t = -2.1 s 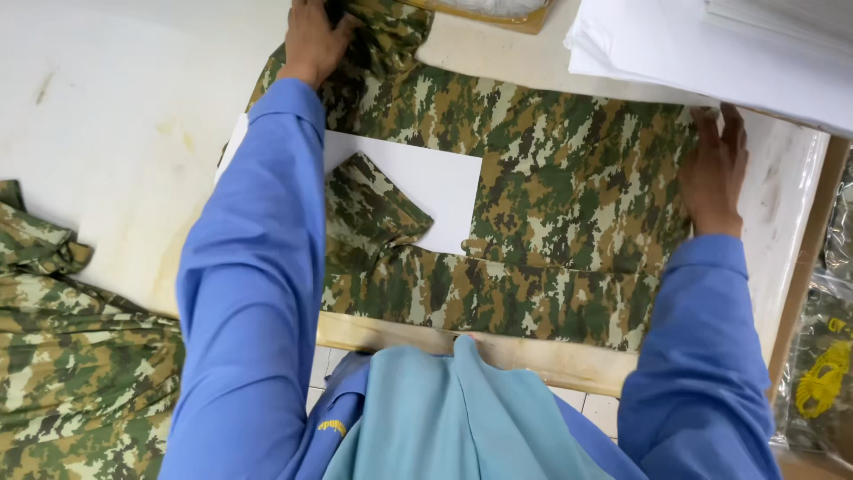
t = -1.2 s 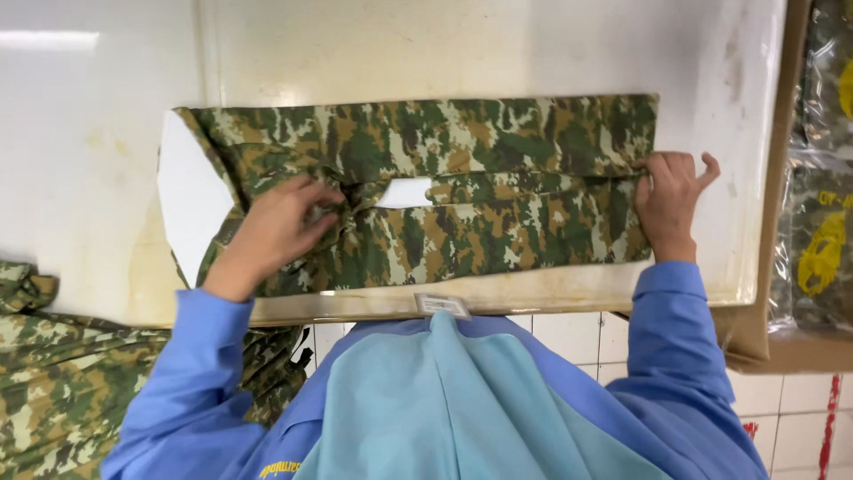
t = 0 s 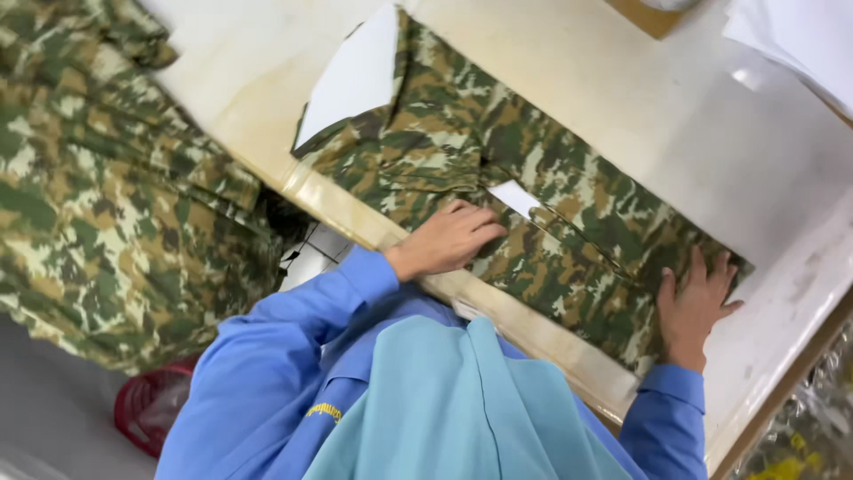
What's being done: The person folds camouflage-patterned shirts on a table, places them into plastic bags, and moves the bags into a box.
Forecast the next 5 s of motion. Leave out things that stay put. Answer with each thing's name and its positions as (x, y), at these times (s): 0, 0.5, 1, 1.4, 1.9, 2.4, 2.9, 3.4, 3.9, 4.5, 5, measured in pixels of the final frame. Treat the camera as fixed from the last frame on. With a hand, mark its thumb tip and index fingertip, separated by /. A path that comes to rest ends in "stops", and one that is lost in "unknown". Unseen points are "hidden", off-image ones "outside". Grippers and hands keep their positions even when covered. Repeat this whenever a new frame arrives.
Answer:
camouflage shirt: (513, 207) (501, 199) (488, 171) (480, 170) (481, 170) (495, 176) (504, 170) (494, 151) (485, 163) (468, 169) (459, 166)
white cardboard insert: (353, 83) (353, 83) (357, 74) (337, 31) stops
small clear plastic clip: hidden hidden hidden hidden hidden hidden hidden hidden (411, 57) (373, 87) (352, 85)
left hand: (479, 239)/(497, 235) (366, 61)/(369, 26) (414, 34)/(420, 19) (369, 60)/(381, 46) (383, 111)/(379, 122) (389, 108)/(384, 121) (388, 116)/(383, 123) (388, 106)/(360, 116) (384, 110)/(384, 112) (389, 125)/(393, 117) (382, 127)/(383, 123)
right hand: (666, 270)/(691, 248) (383, 117)/(410, 116) (390, 121)/(407, 123) (400, 129)/(403, 123) (401, 126)/(402, 111) (387, 149)/(387, 127) (409, 200)/(398, 199) outside (427, 55)/(420, 56) (383, 96)/(371, 88) (361, 90)/(355, 98)

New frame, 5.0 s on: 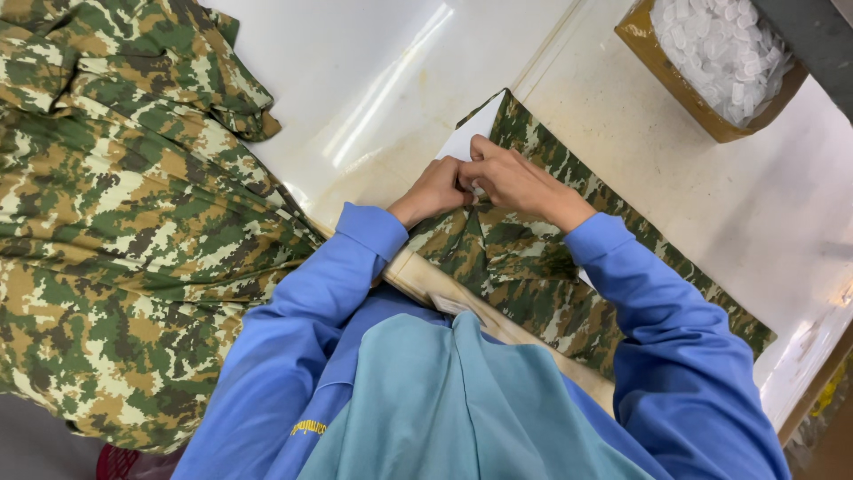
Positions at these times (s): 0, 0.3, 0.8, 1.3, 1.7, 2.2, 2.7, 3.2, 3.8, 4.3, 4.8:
camouflage shirt: (566, 260) (570, 259) (567, 274) (582, 258) (572, 259) (559, 255) (618, 279) (486, 217) (520, 251) (549, 267) (547, 265)
white cardboard insert: (473, 131) (473, 131) (473, 131) (473, 131) (473, 131) (473, 131) (473, 131) (409, 154) (605, 164) (647, 195) (648, 190)
small clear plastic clip: (476, 185) (475, 184) (472, 175) (469, 167) (469, 177) (469, 177) (469, 177) hidden hidden hidden hidden
left hand: (472, 207)/(470, 200) (470, 205)/(467, 201) (464, 203)/(468, 197) (454, 188)/(463, 154) (586, 305)/(619, 278) (590, 289)/(591, 283) (590, 308)/(618, 294) (453, 239)/(423, 246) (536, 194)/(525, 165) (588, 202)/(570, 193) (579, 181)/(583, 145)
right hand: (479, 187)/(475, 196) (494, 183)/(471, 192) (481, 186)/(473, 193) (508, 219)/(496, 196) (703, 345)/(725, 338) (732, 359)/(737, 370) outside (487, 123)/(479, 91) (630, 255)/(623, 266) (683, 259)/(671, 255) (674, 250)/(686, 251)

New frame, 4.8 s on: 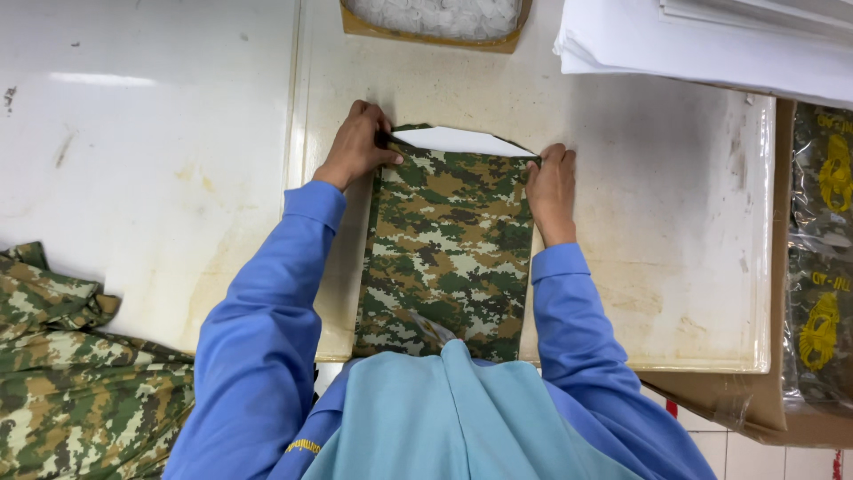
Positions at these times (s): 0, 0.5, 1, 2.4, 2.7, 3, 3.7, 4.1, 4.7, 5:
camouflage shirt: (450, 247) (433, 200) (419, 196) (414, 234) stops
white cardboard insert: (460, 141) (455, 103) (431, 314) hidden hidden hidden hidden hidden hidden hidden
clear plastic bag with yellow emblem: hidden hidden hidden outside outside outside (412, 216) (375, 253) (406, 274) (408, 267)
left hand: (405, 170)/(388, 138) (352, 135)/(319, 129) (342, 304)/(348, 306) (320, 263)/(302, 239) (319, 263)/(302, 239) (313, 263)/(291, 236) (292, 284)/(301, 266) (434, 293)/(415, 273) (426, 255)/(409, 227) (424, 246)/(419, 243)
right hand: (534, 170)/(546, 163) (589, 142)/(601, 129) (526, 285)/(526, 292) outside outside unknown

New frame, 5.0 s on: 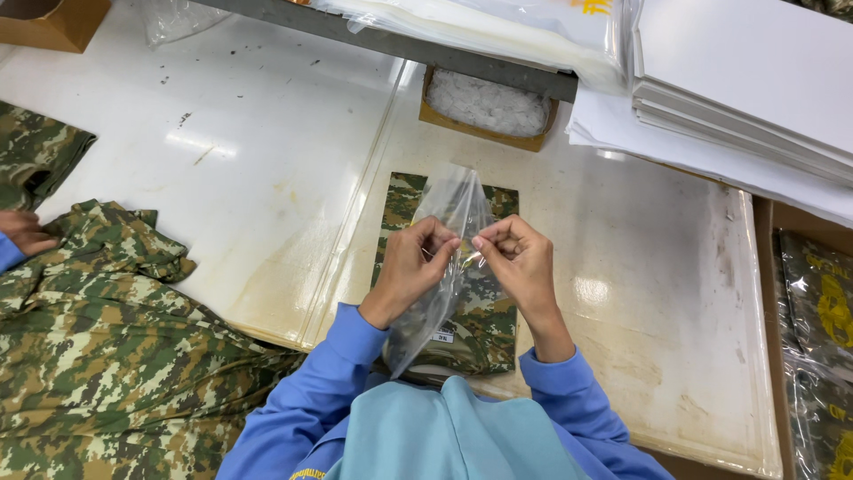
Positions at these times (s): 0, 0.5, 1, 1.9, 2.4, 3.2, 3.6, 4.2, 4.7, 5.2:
camouflage shirt: (448, 273) (448, 273) (448, 273) (448, 273) (448, 273) (448, 273) (448, 273) (425, 275) (419, 276) (450, 276)
clear plastic bag with yellow emblem: (446, 267) (446, 266) (443, 242) (439, 212) (447, 162) (480, 141) (499, 157) (459, 153) (464, 160) (471, 153)
left hand: (461, 253)/(458, 250) (442, 253)/(450, 249) unknown
right hand: (473, 249)/(477, 245) (497, 248)/(494, 209) unknown

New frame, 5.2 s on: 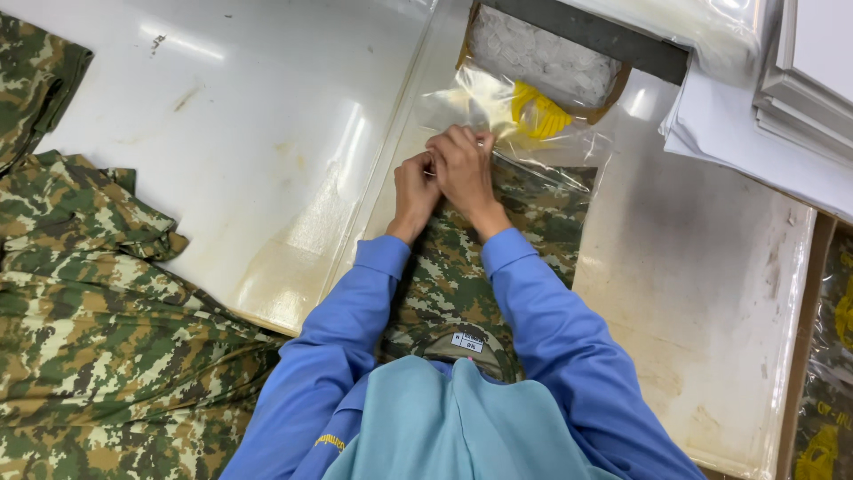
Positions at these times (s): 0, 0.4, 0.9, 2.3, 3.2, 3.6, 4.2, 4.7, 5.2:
camouflage shirt: (480, 260) (480, 262) (480, 262) (549, 264) (539, 292) (522, 306) (567, 352) outside (802, 283)
clear plastic bag with yellow emblem: (526, 120) (509, 135) (503, 191) (554, 271) (541, 304) (529, 317) (573, 365) outside (804, 284)
left hand: (445, 175)/(445, 175) (431, 184)/(433, 181) (402, 275)/(410, 252) (463, 366)/(458, 352) (448, 419)/(440, 363) (508, 343)/(519, 304) (521, 471)/(552, 433) (573, 383)/(585, 350) (574, 389)/(566, 353)
right hand: (437, 155)/(436, 154) (518, 215)/(496, 202) (555, 304)/(547, 295) (611, 392)/(620, 362) (600, 412)/(627, 392) (621, 425)/(641, 415) (584, 462)/(585, 462) outside (792, 350)/(801, 368)

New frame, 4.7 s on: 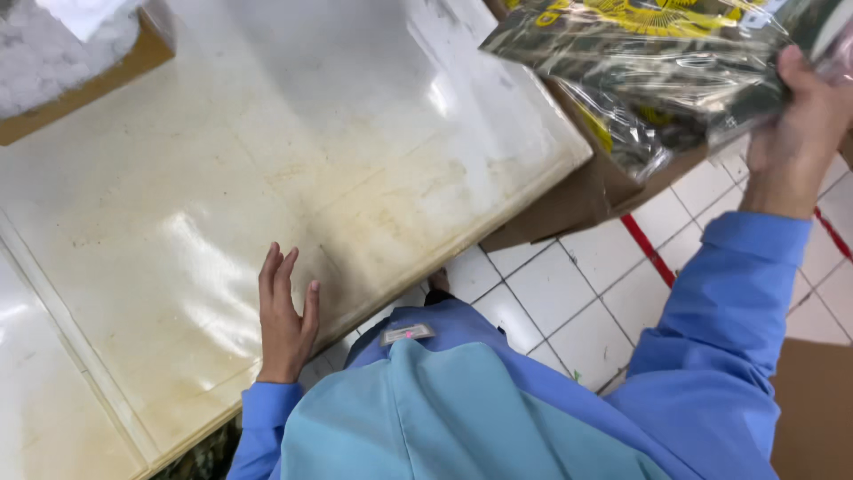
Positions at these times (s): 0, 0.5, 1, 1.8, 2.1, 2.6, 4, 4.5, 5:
camouflage shirt: (666, 47) outside hidden hidden hidden hidden hidden hidden hidden
clear plastic bag with yellow emblem: (666, 47) outside hidden hidden hidden hidden hidden hidden hidden
left hand: (314, 289)/(297, 256) (330, 289)/(300, 271) outside unknown
right hand: (784, 58)/(833, 27) (536, 51)/(560, 54) (365, 89)/(338, 73) unknown

